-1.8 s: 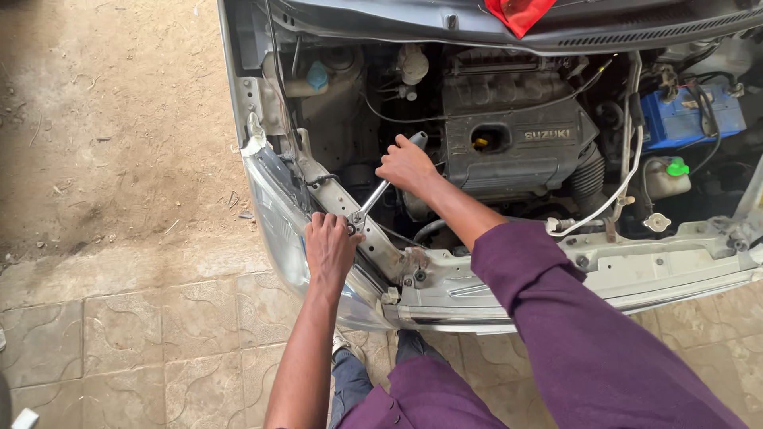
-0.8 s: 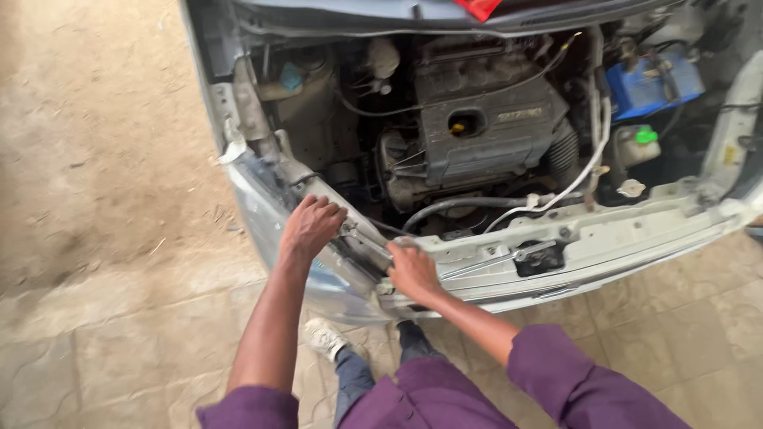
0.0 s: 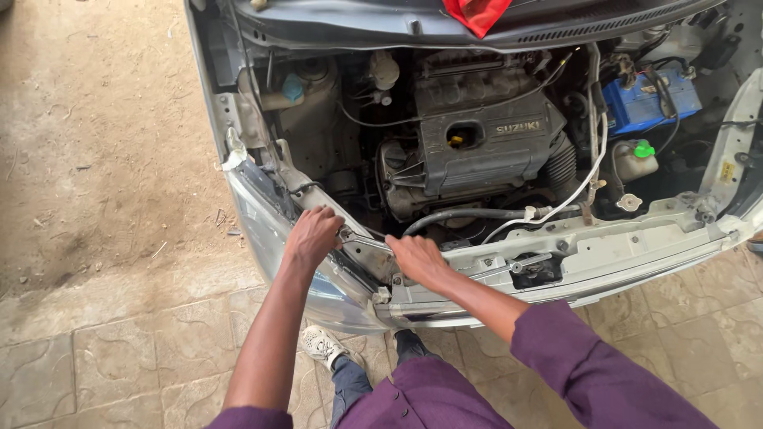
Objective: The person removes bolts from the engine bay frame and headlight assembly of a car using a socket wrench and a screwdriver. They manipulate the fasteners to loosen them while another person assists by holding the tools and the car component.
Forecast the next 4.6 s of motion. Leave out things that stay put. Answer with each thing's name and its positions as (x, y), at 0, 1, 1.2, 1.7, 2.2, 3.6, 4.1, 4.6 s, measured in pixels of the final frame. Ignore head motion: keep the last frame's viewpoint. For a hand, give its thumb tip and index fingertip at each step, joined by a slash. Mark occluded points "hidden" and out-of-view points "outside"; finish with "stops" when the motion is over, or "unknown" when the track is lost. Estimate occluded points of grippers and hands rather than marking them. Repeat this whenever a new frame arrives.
chrome ratchet socket wrench with dark grey grip: (384, 245) (386, 233) (386, 231) (387, 228) (390, 220) (392, 212) (376, 266) (395, 240)
left hand: (339, 243)/(340, 226) (346, 228)/(334, 227) (351, 234)/(332, 223) (345, 249)/(339, 222) (350, 244)/(340, 221) (359, 238)/(344, 223) (340, 247)/(350, 220) (355, 244)/(347, 222)
right hand: (398, 250)/(397, 246) (400, 229)/(399, 228) (401, 228)/(400, 228) (404, 227)/(401, 225) (407, 220)/(400, 218) (412, 216)/(402, 211) (381, 286)/(385, 269) (413, 251)/(401, 242)

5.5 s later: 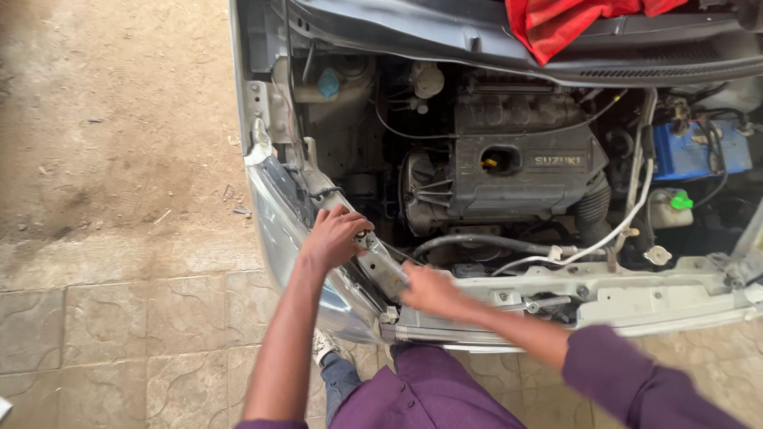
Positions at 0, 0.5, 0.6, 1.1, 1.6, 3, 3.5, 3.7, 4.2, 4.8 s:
chrome ratchet socket wrench with dark grey grip: (395, 266) (398, 270) (404, 263) (391, 200) (374, 295) (412, 244) (405, 267) (410, 237) (407, 216) (383, 286)
left hand: (361, 254)/(370, 225) (361, 263)/(365, 233) (365, 261)/(363, 233) (370, 253)/(349, 242) (353, 261)/(368, 238) (361, 253)/(353, 230) (356, 262)/(363, 237) (366, 261)/(357, 238) (368, 256)/(352, 241) (357, 245)/(361, 238)
right hand: (404, 294)/(409, 280) (413, 292)/(410, 273) (423, 281)/(415, 263) (402, 189)/(395, 186) (370, 319)/(381, 303) (432, 254)/(421, 239) (424, 279)/(420, 265) (431, 235)/(419, 224) (422, 209)/(417, 206) (384, 314)/(390, 299)

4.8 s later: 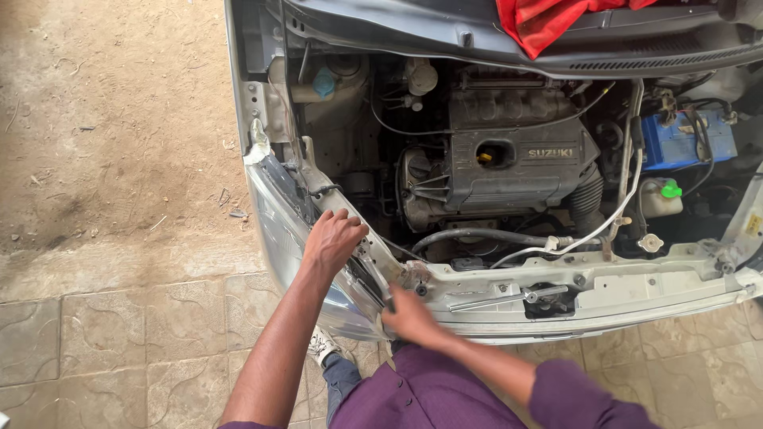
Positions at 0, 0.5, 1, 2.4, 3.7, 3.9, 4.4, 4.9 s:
chrome ratchet socket wrench with dark grey grip: (381, 284) (377, 192) (379, 288) (410, 241) (374, 290) (380, 284) (409, 227) (370, 289)
left hand: (354, 243)/(358, 237) (369, 250)/(347, 244) (345, 253)/(359, 232) (356, 254)/(356, 230) (347, 243)/(365, 231) (347, 248)/(363, 229) (363, 248)/(353, 224) (350, 251)/(366, 228)
right hand: (383, 312)/(388, 296) (381, 174)/(376, 174) (378, 318)/(385, 299) (426, 256)/(421, 232) (369, 314)/(375, 299) (379, 309)/(385, 290) (426, 235)/(426, 220) (366, 317)/(377, 302)

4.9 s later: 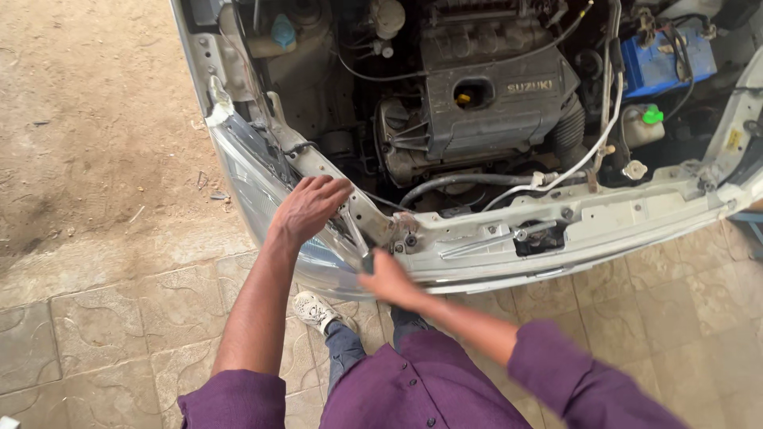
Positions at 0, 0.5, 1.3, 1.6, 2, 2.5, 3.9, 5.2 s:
chrome ratchet socket wrench with dark grey grip: (361, 248) (391, 184) (399, 190) (394, 197) (390, 188) (385, 222) (392, 211) (394, 179)
left hand: (336, 210)/(350, 185) (350, 204)/(339, 176) (354, 225)/(341, 199) (344, 217)/(339, 182) (342, 214)/(333, 191) (330, 213)/(338, 196) (344, 224)/(346, 193) (346, 212)/(341, 184)
right hand: (360, 277)/(370, 262) (413, 194)/(410, 172) (425, 193)/(417, 176) (418, 206)/(412, 186) (417, 193)/(414, 181) (398, 243)/(407, 228) (408, 233)/(414, 212) (416, 183)/(410, 168)

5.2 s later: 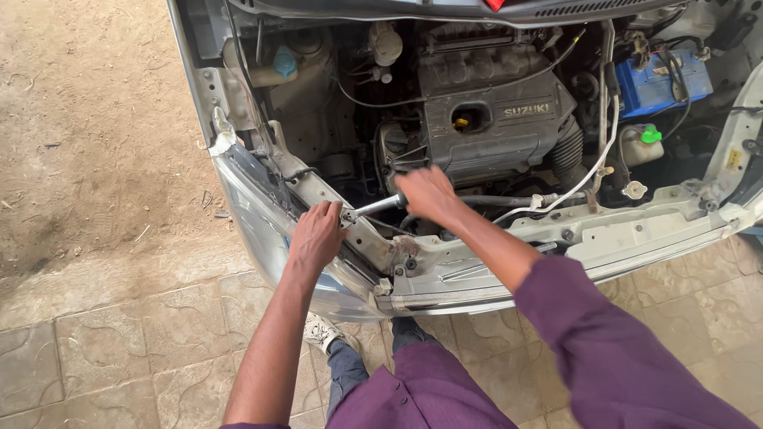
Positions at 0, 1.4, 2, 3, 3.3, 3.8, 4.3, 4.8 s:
chrome ratchet socket wrench with dark grey grip: (392, 201) (398, 219) (355, 171) (308, 184) (290, 206) (315, 216) (490, 197) (500, 200)
left hand: (345, 236)/(339, 208) (349, 239)/(350, 212) (358, 229)/(338, 224) (330, 238)/(322, 221) (287, 269)/(281, 257) (295, 266)/(285, 255) (341, 225)/(338, 226) (336, 233)/(334, 233)
right hand: (414, 205)/(408, 190) (416, 231)/(410, 210) (367, 160)/(348, 141) (272, 159)/(273, 130) (251, 200)/(240, 171) (293, 211)/(288, 207) (508, 150)/(505, 149) (511, 157)/(509, 158)

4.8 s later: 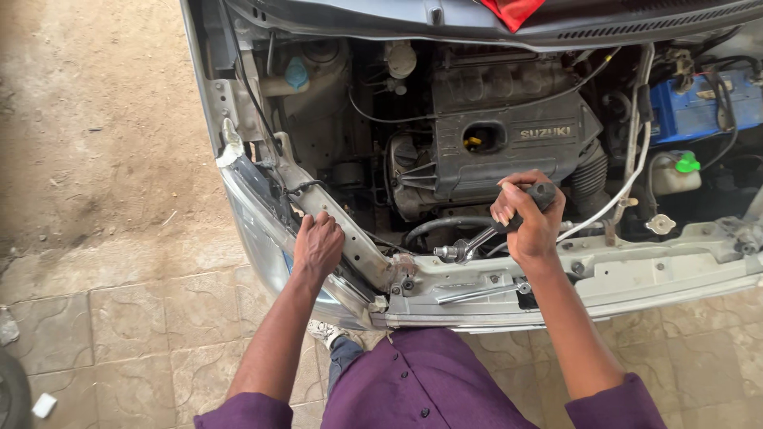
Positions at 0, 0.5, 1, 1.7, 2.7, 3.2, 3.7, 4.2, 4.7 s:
chrome ratchet socket wrench with dark grey grip: (491, 232) (484, 227) (476, 241) (383, 274) (360, 262) (368, 203) (357, 197) (343, 188) (331, 186)
left hand: (332, 239)/(331, 239) (331, 243)/(329, 239) (334, 240)/(332, 240) (366, 201)/(362, 203) (326, 239)/(305, 232) (326, 226)/(317, 222) (337, 246)/(317, 239) (337, 250)/(320, 249) (335, 251)/(311, 244)
right hand: (508, 187)/(506, 188) (495, 187)/(491, 188) (473, 205)/(469, 206) (369, 334)/(356, 332) (382, 297)/(378, 259) (405, 200)/(384, 190) (378, 178)/(384, 172) (355, 168)/(356, 157) (340, 165)/(333, 149)

